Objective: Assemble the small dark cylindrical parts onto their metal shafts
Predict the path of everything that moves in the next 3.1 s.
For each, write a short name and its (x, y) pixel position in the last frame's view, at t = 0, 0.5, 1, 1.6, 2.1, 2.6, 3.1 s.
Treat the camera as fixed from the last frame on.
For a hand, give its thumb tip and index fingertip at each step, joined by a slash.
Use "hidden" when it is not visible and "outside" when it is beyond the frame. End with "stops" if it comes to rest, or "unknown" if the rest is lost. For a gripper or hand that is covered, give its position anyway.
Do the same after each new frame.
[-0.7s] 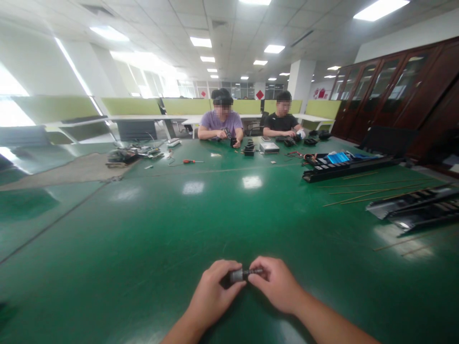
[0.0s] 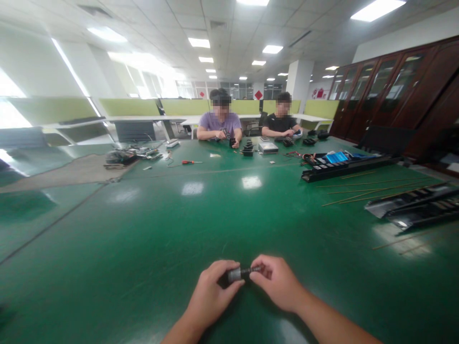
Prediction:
dark cylindrical part with metal shaft: (236, 275) (235, 273) (233, 271) (230, 269) (169, 264) hidden hidden
left hand: (239, 281)/(239, 268) (238, 279)/(238, 266) (237, 277)/(237, 264) (237, 274)/(233, 266) (181, 267)/(175, 257) unknown
right hand: (252, 276)/(251, 275) (255, 272)/(254, 272) (258, 270)/(257, 269) (262, 257)/(262, 265) (268, 249)/(270, 276) (259, 255)/(262, 273) (250, 268)/(253, 277)

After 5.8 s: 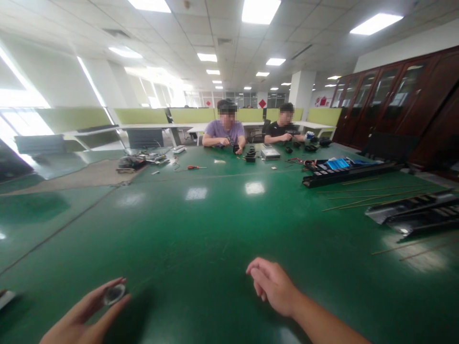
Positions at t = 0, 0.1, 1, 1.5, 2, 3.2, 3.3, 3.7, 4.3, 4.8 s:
right hand: (251, 268)/(247, 277) (251, 269)/(248, 269) (260, 279)/(253, 258) (258, 276)/(252, 266) (255, 272)/(250, 268) (255, 271)/(252, 269) (255, 270)/(252, 269) stops

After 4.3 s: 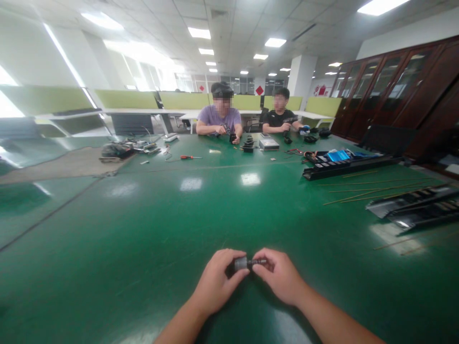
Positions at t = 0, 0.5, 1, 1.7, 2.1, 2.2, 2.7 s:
right hand: (255, 267)/(253, 267) (256, 266)/(253, 264) (257, 264)/(255, 263) (259, 262)/(257, 262) (261, 261)/(259, 261) stops

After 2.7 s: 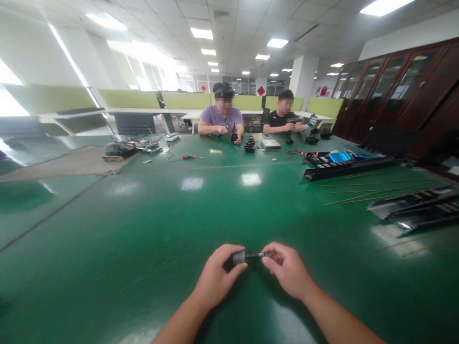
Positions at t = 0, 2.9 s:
dark cylindrical part with metal shaft: (240, 257) outside
left hand: (243, 264)/(244, 252) (180, 281)/(174, 259)
right hand: (263, 259)/(262, 258) (260, 250)/(258, 269)

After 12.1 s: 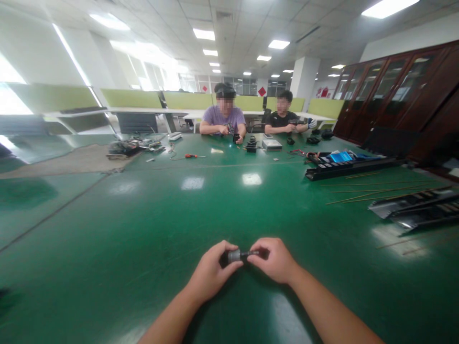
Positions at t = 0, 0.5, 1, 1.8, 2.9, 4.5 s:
dark cylindrical part with metal shaft: (235, 255) (234, 255) (235, 255) (233, 253) (224, 245) outside
left hand: (239, 262)/(237, 252) (239, 262)/(237, 252) (239, 262)/(236, 252) (237, 258)/(236, 248) (229, 246)/(215, 255) (119, 308)/(100, 285)
right hand: (249, 258)/(251, 258) (250, 257)/(251, 257) (250, 257)/(251, 257) (253, 254)/(255, 255) (280, 220)/(279, 237) (257, 270)/(256, 264)

